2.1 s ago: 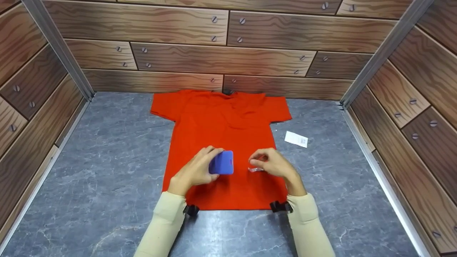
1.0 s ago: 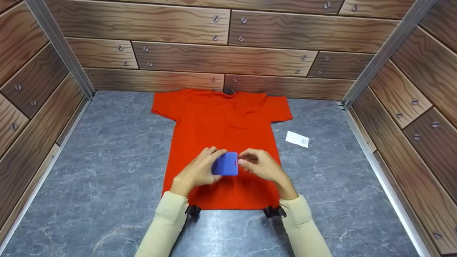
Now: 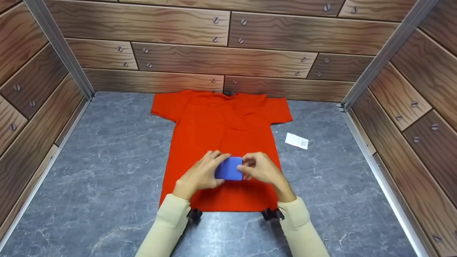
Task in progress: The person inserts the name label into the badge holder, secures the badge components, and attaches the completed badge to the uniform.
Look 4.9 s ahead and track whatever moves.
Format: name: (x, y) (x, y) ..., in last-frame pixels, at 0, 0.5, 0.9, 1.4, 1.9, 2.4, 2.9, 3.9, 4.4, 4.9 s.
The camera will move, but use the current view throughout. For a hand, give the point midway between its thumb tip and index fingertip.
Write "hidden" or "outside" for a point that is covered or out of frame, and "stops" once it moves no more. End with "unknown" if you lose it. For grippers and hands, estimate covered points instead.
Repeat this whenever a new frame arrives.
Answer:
solid blue badge holder back plate: (227, 168) (229, 167) (229, 166) (230, 168) (231, 168) (231, 169) (232, 169) (233, 167) (235, 168) (237, 167)

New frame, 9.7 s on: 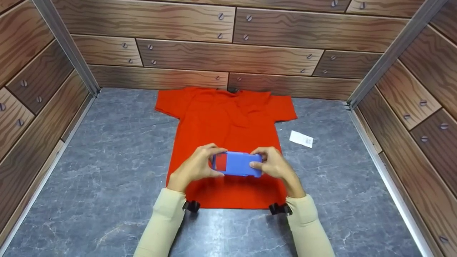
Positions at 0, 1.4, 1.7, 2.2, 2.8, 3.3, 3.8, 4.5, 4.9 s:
blue badge holder frame with clear window: (231, 163) (229, 162) (229, 162) (228, 161) (227, 161) (226, 160) (226, 160) (225, 160) (221, 156)
solid blue badge holder back plate: (244, 164) (246, 164) (247, 164) (248, 164) (251, 163) (252, 162) (253, 163) (255, 162) (259, 160)
left hand: (234, 166) (232, 166) (232, 165) (231, 165) (229, 164) (229, 164) (229, 163) (227, 161) (224, 158)
right hand: (256, 164) (258, 163) (258, 163) (259, 163) (262, 162) (263, 162) (264, 162) (267, 161) (270, 160)

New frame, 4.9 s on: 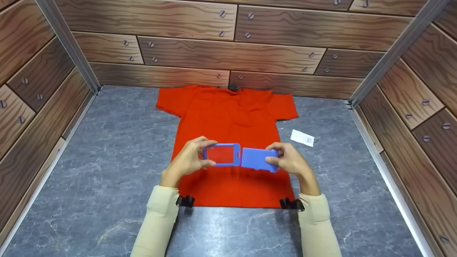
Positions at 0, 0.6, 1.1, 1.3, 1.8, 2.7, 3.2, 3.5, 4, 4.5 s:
solid blue badge holder back plate: (260, 159) (258, 161) (249, 165) (246, 166) (242, 170) (239, 173) (237, 176) (235, 178) (235, 180) (236, 181)
right hand: (271, 159) (269, 161) (260, 164) (258, 165) (253, 168) (249, 171) (247, 174) (246, 176) stops

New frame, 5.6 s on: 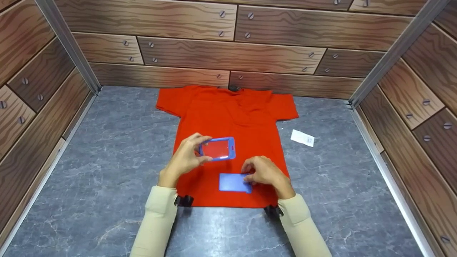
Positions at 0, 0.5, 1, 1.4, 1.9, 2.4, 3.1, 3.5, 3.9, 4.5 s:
right hand: (249, 178) (255, 174) (269, 164) (289, 153) (304, 145) stops

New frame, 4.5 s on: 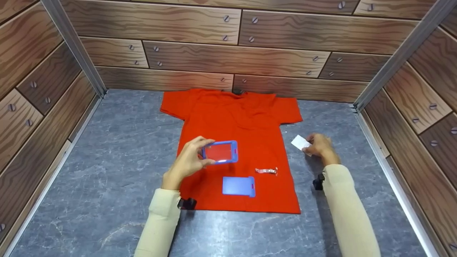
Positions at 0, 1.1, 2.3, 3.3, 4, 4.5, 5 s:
white name label card: (303, 145) (295, 145) (288, 144) (275, 151) (271, 152) (265, 155) (257, 159)
right hand: (310, 148) (302, 147) (300, 144) (287, 149) (283, 150) (278, 152) (271, 157)

